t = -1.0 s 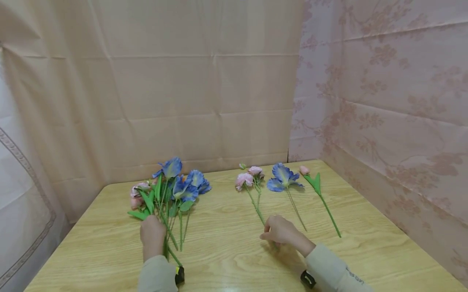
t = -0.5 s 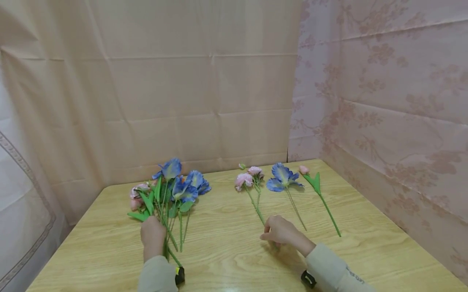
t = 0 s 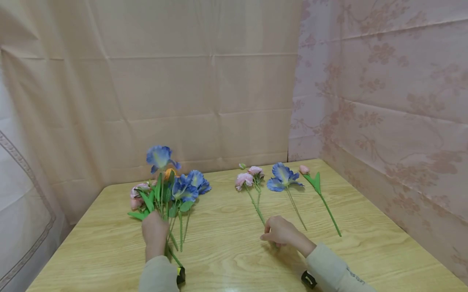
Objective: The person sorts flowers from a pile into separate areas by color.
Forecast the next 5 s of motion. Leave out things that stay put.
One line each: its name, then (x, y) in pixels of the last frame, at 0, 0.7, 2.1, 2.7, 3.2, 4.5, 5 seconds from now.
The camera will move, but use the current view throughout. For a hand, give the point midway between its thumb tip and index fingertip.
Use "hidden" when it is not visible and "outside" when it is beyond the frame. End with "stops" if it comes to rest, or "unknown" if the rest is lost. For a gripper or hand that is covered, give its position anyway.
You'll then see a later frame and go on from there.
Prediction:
blue iris: (160, 162) (175, 146) (219, 146) (218, 156) (229, 160) (274, 158) (280, 170)
left hand: (162, 223) (187, 207) (231, 210) (246, 216) (252, 222) (259, 231) (259, 234)
right hand: (263, 238) (263, 239) (257, 230) (251, 225) (250, 226) (293, 218) (306, 220)

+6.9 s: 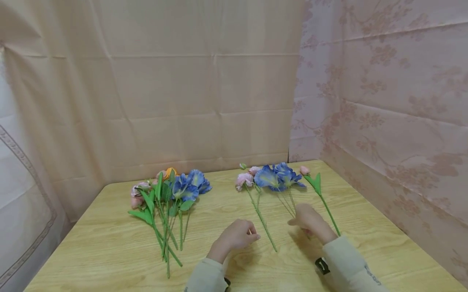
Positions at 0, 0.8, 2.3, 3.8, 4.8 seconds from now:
pink tulip: (159, 192) (159, 192) (159, 192) (159, 185) (201, 168)
left hand: (258, 238) (235, 219) (171, 222) (162, 224) (199, 214)
right hand: (294, 224) (282, 230) (275, 232) (274, 236) (268, 240)

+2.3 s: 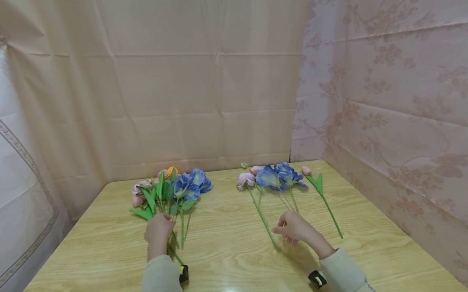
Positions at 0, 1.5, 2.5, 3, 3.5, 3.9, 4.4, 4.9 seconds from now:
pink tulip: (160, 191) (160, 184) (202, 168) (228, 172) (246, 176) (249, 177) (250, 176) (270, 172)
left hand: (173, 221) (164, 223) (201, 214) (231, 216) (250, 224) (255, 225) (260, 224) (261, 226)
right hand: (276, 232) (275, 236) (269, 240) (265, 242) (256, 237) (256, 235) (263, 230) (281, 221)

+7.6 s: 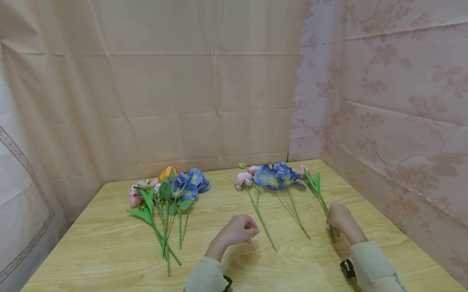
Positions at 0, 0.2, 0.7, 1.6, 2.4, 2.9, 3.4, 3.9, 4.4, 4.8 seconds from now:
blue iris: (184, 190) (184, 190) (184, 190) (184, 190) (184, 190) (182, 190) (174, 186) (167, 179) (161, 164) (170, 159)
left hand: (258, 230) (254, 224) (238, 217) (172, 212) (168, 231) (166, 229) (164, 227) (162, 225) (168, 218) (179, 211)
right hand: (332, 223) (327, 223) (318, 222) (313, 225) (312, 226) (311, 227) (310, 229) (310, 229) (306, 230) (303, 231)

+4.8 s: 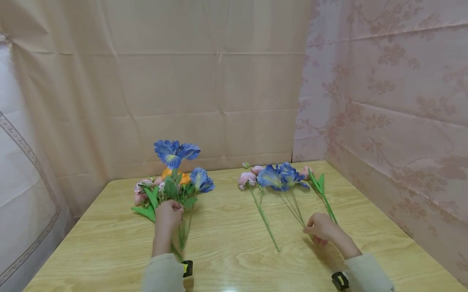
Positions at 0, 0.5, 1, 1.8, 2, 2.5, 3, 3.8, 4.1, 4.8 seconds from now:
blue iris: (175, 158) (205, 159) (233, 163) (242, 164) (243, 164) (241, 163) (260, 152) (287, 152) (285, 157) (281, 169)
left hand: (182, 210) (213, 210) (235, 217) (252, 219) (254, 219) (257, 218) (260, 221) (261, 224) (261, 225) (262, 228)
right hand: (307, 232) (295, 234) (272, 231) (254, 231) (256, 232) (258, 230) (271, 219) (302, 208) (305, 211) (306, 219)

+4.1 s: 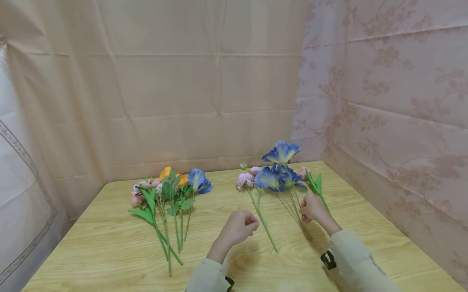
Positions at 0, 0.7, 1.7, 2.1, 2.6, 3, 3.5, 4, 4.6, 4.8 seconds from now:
blue iris: (282, 157) (279, 169) stops
orange rose: (168, 189) (168, 189) (168, 189) (168, 189) (168, 189) (168, 189) (169, 189) (167, 176) (179, 159) (184, 159)
left hand: (259, 225) (260, 229) (242, 216) (206, 207) (169, 217) (176, 225) (175, 226) (176, 218) (192, 211) (196, 210)
right hand: (302, 211) (303, 219) (287, 220) (284, 224) (283, 226) (283, 228) (282, 231) (280, 233) (272, 236) (269, 237)

